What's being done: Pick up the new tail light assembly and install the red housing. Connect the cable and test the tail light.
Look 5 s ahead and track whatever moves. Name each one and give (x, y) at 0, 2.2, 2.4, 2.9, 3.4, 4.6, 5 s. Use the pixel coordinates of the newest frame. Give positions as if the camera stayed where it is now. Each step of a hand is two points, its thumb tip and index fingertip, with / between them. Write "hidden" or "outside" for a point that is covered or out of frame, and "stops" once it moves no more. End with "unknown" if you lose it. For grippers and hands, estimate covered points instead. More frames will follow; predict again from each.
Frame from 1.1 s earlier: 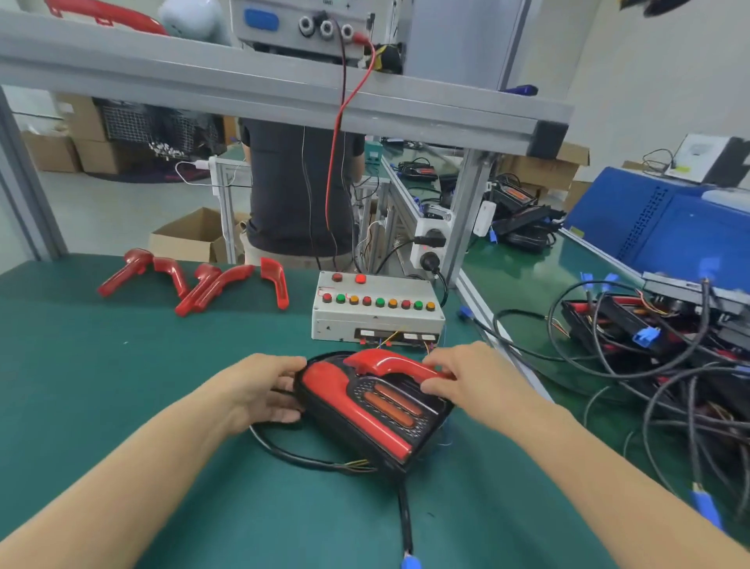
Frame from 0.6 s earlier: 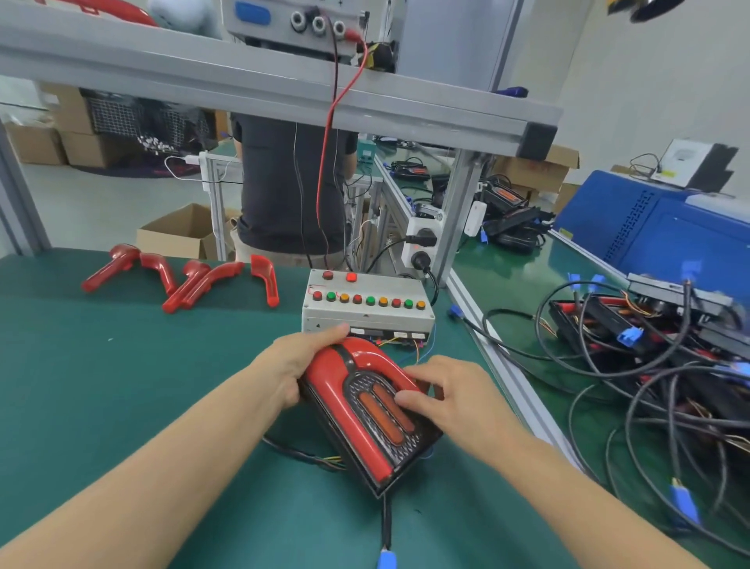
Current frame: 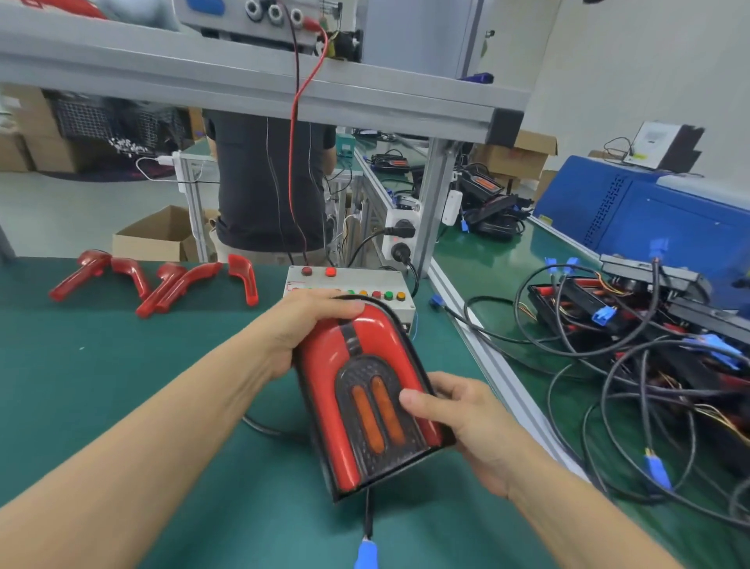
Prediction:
red and black tail light assembly: (369, 397) (512, 415) (516, 401) stops
black cable with blue connector: (367, 553) (208, 191) (412, 276) (564, 317) (608, 263) (375, 341) (368, 347)
colored test wires with white connector: (383, 336) (383, 336) (383, 336) (383, 336) (337, 389) (337, 354) (335, 356)
left hand: (368, 310)/(377, 306) (252, 205)/(217, 139) (412, 291)/(440, 299) (412, 434)/(387, 433) (273, 396)/(299, 391) (347, 331)/(355, 331) (340, 338)/(348, 340)
right hand: (399, 404)/(391, 393) (510, 362)/(528, 332) (395, 331)/(394, 273) (529, 322)/(547, 295) (573, 281)/(581, 262) (387, 333)/(407, 367) (379, 335)/(392, 365)

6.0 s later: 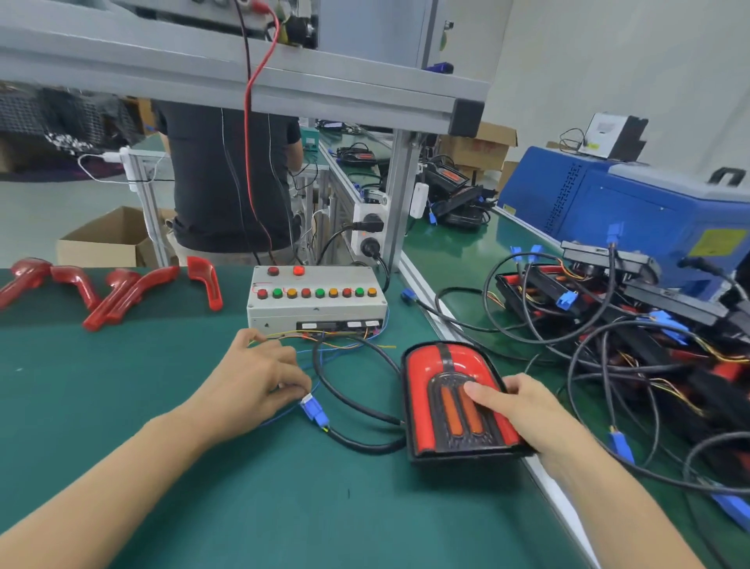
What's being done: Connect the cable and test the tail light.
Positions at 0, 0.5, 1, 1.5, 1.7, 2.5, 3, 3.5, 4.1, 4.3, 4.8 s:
red and black tail light assembly: (457, 401) (411, 381) (417, 382) (424, 384) (426, 383) (431, 381) (434, 380) (431, 382) (429, 382) (436, 385) (464, 390)
black cable with blue connector: (315, 411) (315, 411) (315, 411) (315, 411) (315, 411) (315, 411) (315, 411) (315, 411) (315, 411) (315, 411) (345, 406)
colored test wires with white connector: (293, 393) (282, 381) (282, 381) (282, 381) (282, 381) (282, 381) (282, 381) (282, 381) (282, 381) (282, 381) (318, 383)
left hand: (302, 400)/(307, 401) (287, 350)/(303, 338) (245, 318)/(263, 282) (260, 311)/(270, 284) (344, 314)/(352, 271) (382, 319)/(356, 281) (350, 326)/(358, 285) (371, 319)/(360, 281) (358, 315)/(364, 277) (345, 408)/(367, 387) (347, 411)/(348, 403)
right hand: (459, 385)/(479, 391) (446, 355)/(421, 357) (469, 363)/(428, 357) (473, 369)/(431, 359) (476, 369)/(435, 360) (475, 364)/(433, 358) (481, 368)/(438, 360) (477, 363)/(435, 358) (472, 363)/(437, 362) (475, 369)/(449, 369) (330, 429)/(347, 399)

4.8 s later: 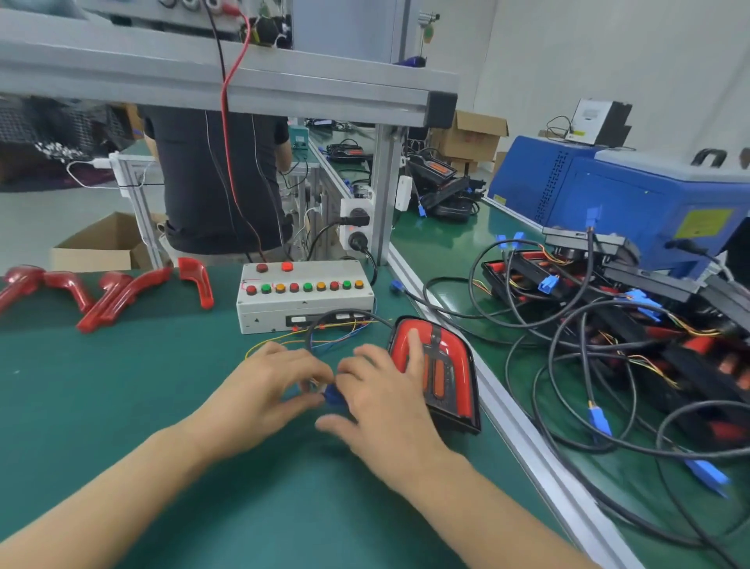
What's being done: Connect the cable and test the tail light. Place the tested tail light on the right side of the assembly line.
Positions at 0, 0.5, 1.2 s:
black cable with blue connector: (334, 395) (347, 393) (437, 361)
colored test wires with white connector: (299, 370) (287, 359) (285, 373)
left hand: (330, 396)/(333, 389) (294, 377)/(286, 378) (435, 370)/(426, 370)
right hand: (316, 415)/(333, 387) (342, 388)/(349, 393) (428, 361)/(474, 343)

